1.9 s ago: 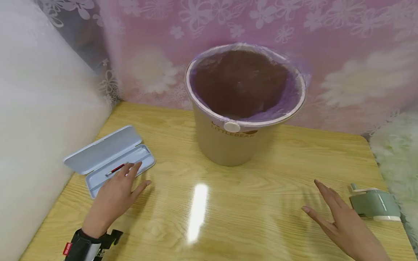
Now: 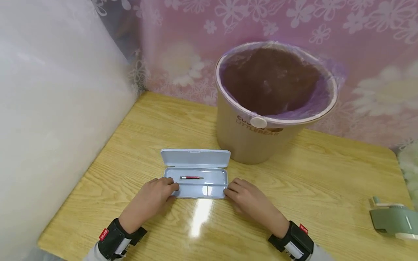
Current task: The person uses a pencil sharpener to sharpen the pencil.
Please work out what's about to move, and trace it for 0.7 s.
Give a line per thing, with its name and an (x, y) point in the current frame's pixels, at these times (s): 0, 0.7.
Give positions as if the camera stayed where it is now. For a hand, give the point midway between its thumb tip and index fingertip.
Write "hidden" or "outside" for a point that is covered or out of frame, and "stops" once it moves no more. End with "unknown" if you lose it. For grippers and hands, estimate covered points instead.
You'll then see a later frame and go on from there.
light blue pencil case: (195, 175) (223, 175)
short red pencil: (191, 178) (217, 177)
left hand: (179, 195) (196, 191)
right hand: (229, 195) (251, 204)

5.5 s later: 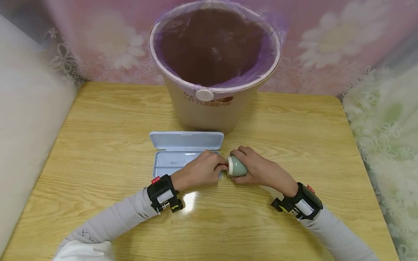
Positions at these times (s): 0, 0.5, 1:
left hand: (227, 170) (234, 161) (247, 170)
right hand: (234, 169) (250, 166) (255, 179)

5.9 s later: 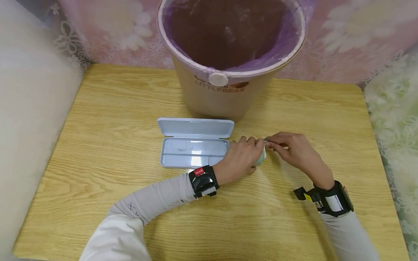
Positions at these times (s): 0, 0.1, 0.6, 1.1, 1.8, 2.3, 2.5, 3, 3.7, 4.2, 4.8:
right hand: (269, 143) (269, 143) (270, 145) (267, 154) (266, 163) (267, 168) (268, 171) (272, 172) (276, 165) (276, 156) (277, 150)

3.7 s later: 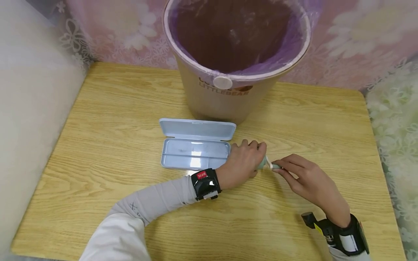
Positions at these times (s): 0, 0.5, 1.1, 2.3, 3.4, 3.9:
right hand: (278, 169) (278, 160) (279, 153) (270, 150) (268, 170) (269, 176)

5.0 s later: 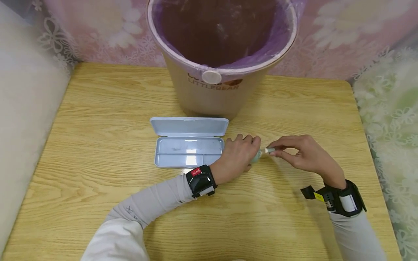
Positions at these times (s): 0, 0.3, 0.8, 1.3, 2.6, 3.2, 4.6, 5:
right hand: (274, 152) (272, 146) (267, 141) (263, 145) (262, 167) (266, 172) (274, 159) (272, 147)

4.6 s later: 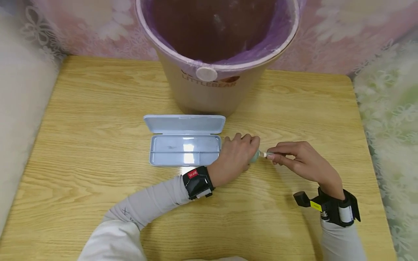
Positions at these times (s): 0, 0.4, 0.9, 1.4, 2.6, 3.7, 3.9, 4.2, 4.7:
right hand: (272, 158) (270, 145) (265, 139) (263, 140) (260, 164) (270, 155) (272, 154) (271, 148) (266, 139)

